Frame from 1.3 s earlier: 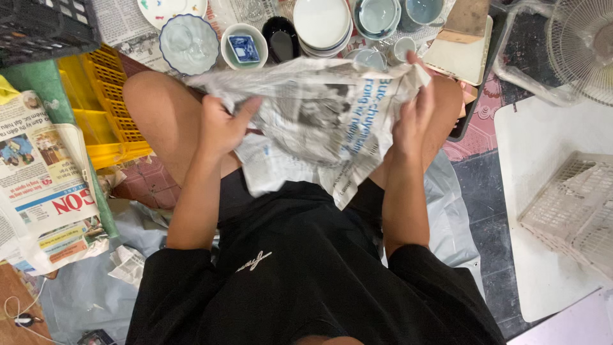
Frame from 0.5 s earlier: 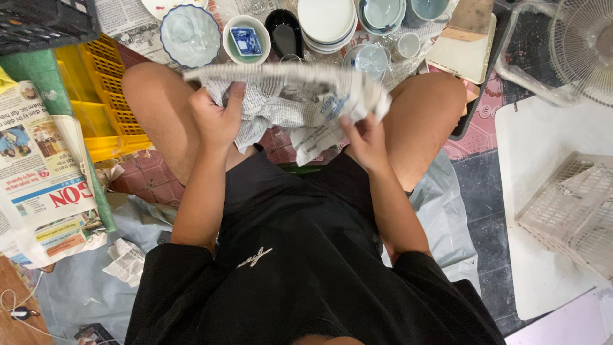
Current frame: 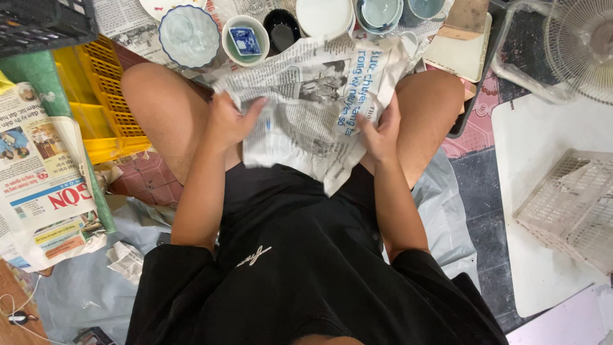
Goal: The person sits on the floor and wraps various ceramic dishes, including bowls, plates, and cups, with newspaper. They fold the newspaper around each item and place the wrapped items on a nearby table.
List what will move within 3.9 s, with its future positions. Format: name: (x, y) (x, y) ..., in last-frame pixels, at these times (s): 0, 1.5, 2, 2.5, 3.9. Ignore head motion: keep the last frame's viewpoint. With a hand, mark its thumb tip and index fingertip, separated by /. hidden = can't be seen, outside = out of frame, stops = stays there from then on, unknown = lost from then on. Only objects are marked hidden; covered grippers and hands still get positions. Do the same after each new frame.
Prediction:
printed newspaper sheet with blue headlines: (311, 105) (304, 148) (308, 139) (299, 149) (299, 138)
left hand: (263, 100)/(261, 89) (273, 138)/(267, 97) (287, 121)/(280, 101) (299, 114)/(294, 105) (283, 119)/(277, 108)
right hand: (362, 116)/(378, 88) (357, 131)/(389, 94) (358, 114)/(360, 102) (341, 118)/(352, 113) (346, 115)/(350, 104)

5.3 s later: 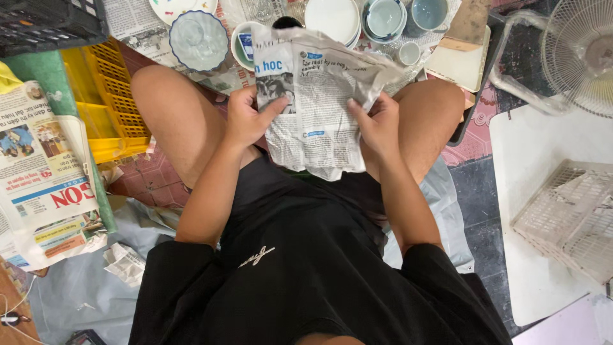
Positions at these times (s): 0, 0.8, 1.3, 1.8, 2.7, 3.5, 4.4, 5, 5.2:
printed newspaper sheet with blue headlines: (318, 101) (325, 97) (321, 123) (311, 128) (304, 145) (315, 148) (308, 139) (317, 105) (319, 104)
left hand: (285, 101)/(282, 96) (284, 103)/(284, 95) (270, 97)/(275, 87) (248, 110)/(263, 111) (298, 138)/(294, 126) (304, 126)/(297, 122) (303, 138)/(301, 124) (306, 114)/(304, 103) (297, 100)/(297, 102)
right hand: (350, 102)/(351, 96) (360, 97)/(358, 93) (363, 108)/(369, 95) (374, 120)/(355, 115) (321, 140)/(340, 111) (353, 114)/(347, 109) (340, 118)/(342, 112) (327, 122)/(331, 103) (339, 109)/(336, 103)

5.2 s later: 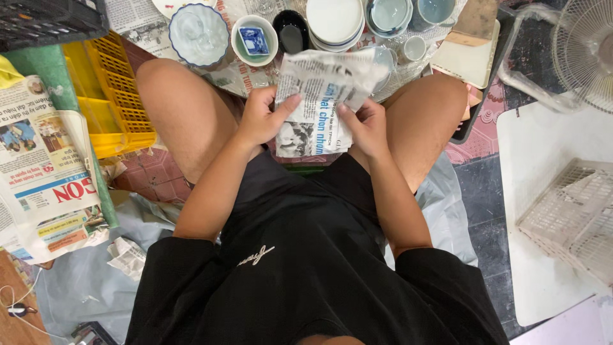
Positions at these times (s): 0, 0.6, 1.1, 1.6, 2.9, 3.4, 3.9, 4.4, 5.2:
printed newspaper sheet with blue headlines: (321, 103) (321, 103) (319, 121) (313, 152) (315, 143) (324, 114) (322, 107) (321, 123) (322, 114)
left hand: (298, 99)/(299, 100) (291, 104)/(296, 89) (276, 106)/(291, 110) (305, 145)/(309, 129) (315, 135)/(310, 131) (313, 118)/(313, 110) (305, 111)/(309, 101) (294, 116)/(310, 118) (290, 120)/(310, 110)
right hand: (341, 109)/(339, 102) (353, 101)/(354, 91) (361, 108)/(348, 108) (340, 133)/(328, 136) (338, 113)/(336, 112) (339, 131)/(361, 75) (333, 117)/(335, 98) (336, 117)/(340, 119) (331, 115)/(333, 95)

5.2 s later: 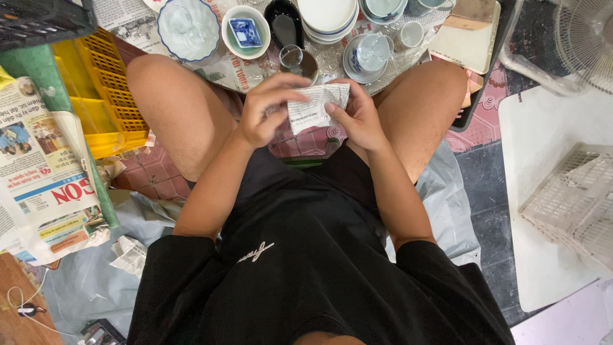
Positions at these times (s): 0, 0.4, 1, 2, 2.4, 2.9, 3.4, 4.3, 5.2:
printed newspaper sheet with blue headlines: (318, 106) (322, 108) (313, 133) (319, 111) (315, 107) (324, 103) (314, 108) (315, 109) (85, 85)
left hand: (285, 113)/(305, 102) (305, 108)/(303, 99) (308, 123)/(304, 121) (291, 110)/(313, 106) (293, 114)/(310, 109) (192, 87)/(273, 43) (310, 112)/(309, 99) (314, 123)/(303, 114) (101, 94)/(63, 74)
right hand: (328, 107)/(329, 86) (339, 97)/(336, 88) (323, 113)/(321, 99) (329, 106)/(327, 93) (323, 109)/(327, 84) (331, 105)/(341, 80) (324, 105)/(322, 100) (330, 106)/(329, 107) (270, 140)/(263, 97)

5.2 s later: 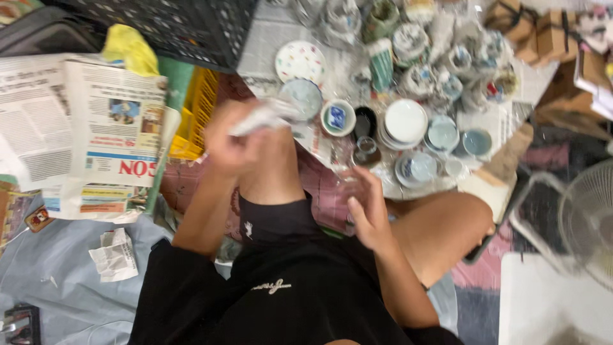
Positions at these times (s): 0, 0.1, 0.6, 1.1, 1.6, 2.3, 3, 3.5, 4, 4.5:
printed newspaper sheet with blue headlines: (261, 117) (208, 84) hidden hidden hidden hidden hidden hidden hidden hidden
crumpled newspaper wrapping: (340, 25) (340, 25) (340, 25) (340, 25) (340, 25) (347, 22) (347, 18) (347, 22) (351, 55) (352, 59)
left hand: (264, 125)/(255, 106) (208, 94)/(188, 76) outside (324, 76)/(329, 44) (338, 53)/(342, 40) (336, 46)/(330, 33) (328, 41)/(331, 24) (321, 35)/(328, 20) (333, 69)/(340, 63) (333, 67)/(337, 57)
right hand: (349, 199)/(356, 167) (342, 201)/(347, 169) (328, 209)/(324, 184) (342, 197)/(339, 173) (344, 186)/(342, 163) (345, 185)/(344, 164) (342, 185)/(344, 163) stops

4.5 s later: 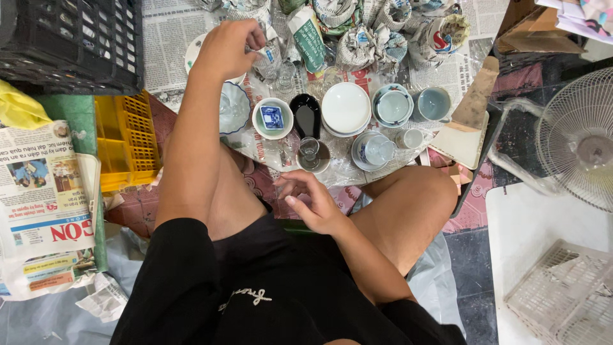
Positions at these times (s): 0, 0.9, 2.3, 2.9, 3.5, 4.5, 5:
crumpled newspaper wrapping: (266, 52) hidden (350, 213) (341, 212) (352, 195) (370, 209) (382, 202)
right hand: (289, 200)/(287, 175) (292, 194)/(287, 172) (361, 176)/(363, 170) (360, 182)/(352, 182) (386, 170)/(382, 170) (416, 176)/(411, 168) (430, 173)/(427, 167)

